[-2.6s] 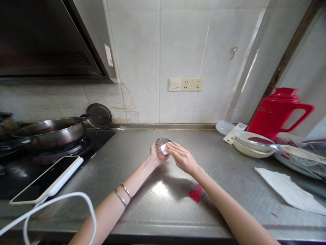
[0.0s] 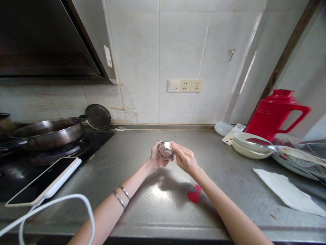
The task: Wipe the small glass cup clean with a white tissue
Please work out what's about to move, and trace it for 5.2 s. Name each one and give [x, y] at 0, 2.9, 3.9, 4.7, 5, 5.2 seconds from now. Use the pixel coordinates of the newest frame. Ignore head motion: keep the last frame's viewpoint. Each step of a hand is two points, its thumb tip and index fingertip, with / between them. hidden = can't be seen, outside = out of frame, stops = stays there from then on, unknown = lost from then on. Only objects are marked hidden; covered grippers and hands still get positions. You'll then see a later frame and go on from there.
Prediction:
small folded white tissue: [168, 145] [175, 137] [177, 146] [177, 146] [176, 146] [176, 142]
left hand: [162, 141]/[172, 152] [161, 139]/[170, 148] [173, 160]/[166, 137] [174, 157]/[164, 135] stops
right hand: [177, 152]/[169, 145] [180, 139]/[175, 139] [177, 140]/[177, 144] [173, 139]/[169, 142] [173, 142]/[170, 143] [174, 141]/[171, 141]

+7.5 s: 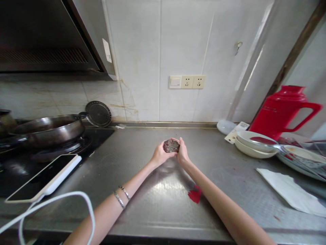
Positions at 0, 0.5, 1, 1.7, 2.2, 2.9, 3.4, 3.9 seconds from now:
left hand: [176, 154]/[171, 144] [178, 153]/[172, 139] [178, 154]/[171, 142] [177, 152]/[170, 138] [177, 154]/[171, 141] [178, 156]/[172, 139] [175, 151]/[169, 140] [177, 154]/[168, 137]

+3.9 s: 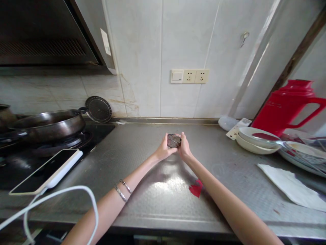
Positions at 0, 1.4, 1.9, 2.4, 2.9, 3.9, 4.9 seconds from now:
small glass cup: [174, 141] [174, 142] [171, 139] [171, 140] [173, 143] [165, 138] [162, 135]
left hand: [178, 149]/[170, 133] [178, 151]/[174, 136] [177, 146]/[167, 136] [179, 151]/[166, 133] [179, 153]/[174, 138] [172, 143]/[161, 135] [168, 139]/[158, 132]
right hand: [182, 132]/[173, 134] [183, 130]/[174, 135] [182, 133]/[173, 133] [180, 136]/[175, 133] [180, 135]/[172, 137] [175, 137]/[169, 137] [174, 137]/[174, 134]

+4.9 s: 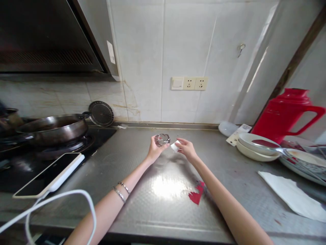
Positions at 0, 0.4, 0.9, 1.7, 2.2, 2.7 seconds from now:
small glass cup: [162, 140] [165, 141] [169, 142] [167, 148] [194, 147] [217, 154]
small folded white tissue: [175, 146] [171, 156] stops
left hand: [168, 145]/[159, 137] [170, 146]/[162, 138] [173, 149]/[167, 139] [169, 162]/[167, 145] [196, 162]/[193, 143] [221, 168]/[213, 149]
right hand: [175, 143]/[175, 139] [173, 144]/[172, 141] [172, 151]/[168, 141] [169, 160]/[168, 145] [198, 159]/[195, 143] [223, 166]/[219, 151]

